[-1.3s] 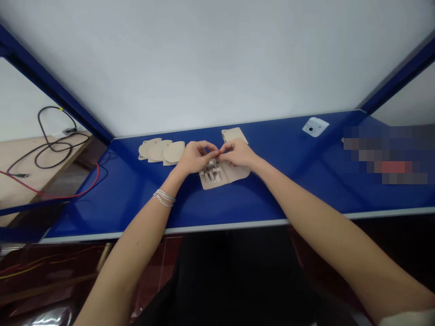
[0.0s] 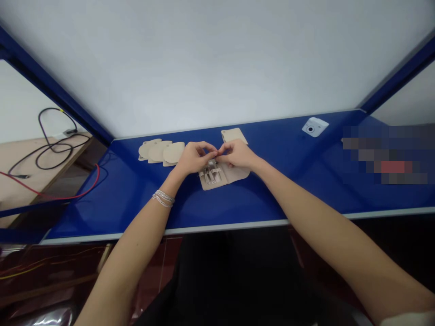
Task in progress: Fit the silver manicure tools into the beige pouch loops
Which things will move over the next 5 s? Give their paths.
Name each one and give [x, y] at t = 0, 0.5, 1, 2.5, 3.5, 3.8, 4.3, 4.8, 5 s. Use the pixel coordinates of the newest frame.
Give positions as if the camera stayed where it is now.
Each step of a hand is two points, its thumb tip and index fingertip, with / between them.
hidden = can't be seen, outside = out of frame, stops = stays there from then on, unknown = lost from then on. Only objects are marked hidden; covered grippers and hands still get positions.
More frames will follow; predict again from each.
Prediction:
left hand: [217, 154]/[216, 154] [218, 154]/[217, 153] [217, 154]/[216, 154] [214, 154]/[212, 154] [211, 155]/[211, 155] [210, 156]/[210, 155] stops

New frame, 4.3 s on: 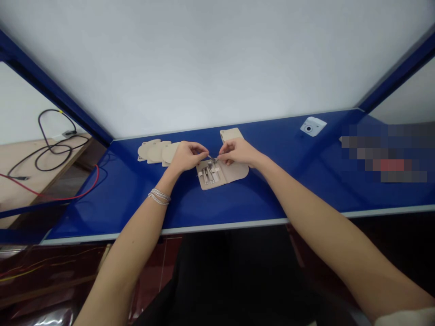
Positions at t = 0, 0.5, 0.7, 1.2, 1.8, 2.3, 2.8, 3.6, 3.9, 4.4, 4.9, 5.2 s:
silver nail clipper: [213, 158] [212, 156] [212, 154] [212, 152] [214, 148] [213, 142] [211, 144] [211, 142] [211, 142] [212, 139] [213, 144] [214, 147]
left hand: [209, 154]/[208, 155] [206, 155]/[207, 155] [206, 154]/[207, 155] [207, 154]/[208, 156] [208, 153]/[208, 153] [204, 146]/[205, 144] [205, 147]/[204, 145] [211, 149]/[208, 158] [213, 149]/[211, 159] [216, 144]/[216, 148] [213, 146]/[210, 145] [214, 149]/[209, 149]
right hand: [216, 160]/[220, 156] [217, 154]/[220, 152] [218, 154]/[221, 151] [218, 150]/[221, 148] [226, 134]/[224, 146] [221, 139]/[222, 144] [215, 146]/[220, 153] [215, 143]/[220, 152] [214, 142]/[219, 153] [215, 139]/[221, 150] [217, 139]/[222, 150] [219, 140]/[220, 149]

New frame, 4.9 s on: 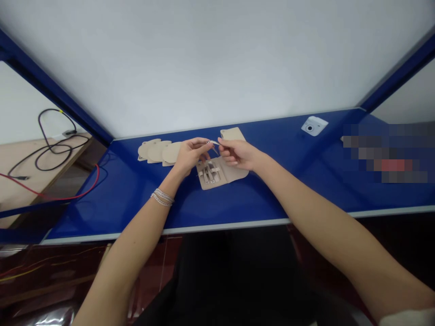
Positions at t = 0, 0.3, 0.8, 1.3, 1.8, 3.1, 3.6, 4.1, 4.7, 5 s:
silver nail clipper: [214, 144] [215, 146] [216, 153] [217, 155] [218, 156] [214, 148] [214, 149] stops
left hand: [214, 145]/[211, 145] [215, 148]/[210, 149] [215, 156]/[212, 154] [216, 158]/[215, 157] [216, 158]/[216, 157] [213, 152]/[210, 153] stops
right hand: [218, 138]/[223, 150] [220, 140]/[220, 149] [216, 148]/[222, 156] [219, 152]/[222, 159] [219, 152]/[221, 160] [218, 139]/[220, 151] [217, 142]/[220, 153] [218, 144]/[219, 152] stops

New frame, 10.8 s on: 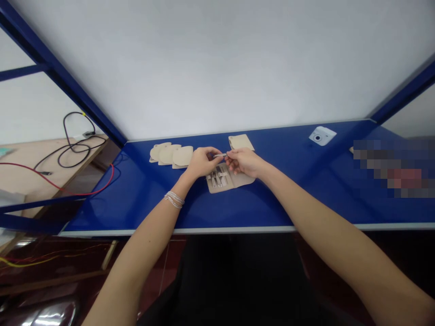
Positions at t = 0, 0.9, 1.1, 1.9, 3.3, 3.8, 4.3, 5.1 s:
smartphone: [406, 175] [406, 175] [406, 175] [406, 175] [406, 175] [408, 178] [411, 174] [398, 170]
right hand: [226, 153]/[227, 159] [225, 153]/[226, 159] [225, 154]/[226, 159] [225, 154]/[225, 160] [426, 178]/outside [404, 179]/[422, 172] [382, 177]/[400, 166] [377, 175]/[409, 169]

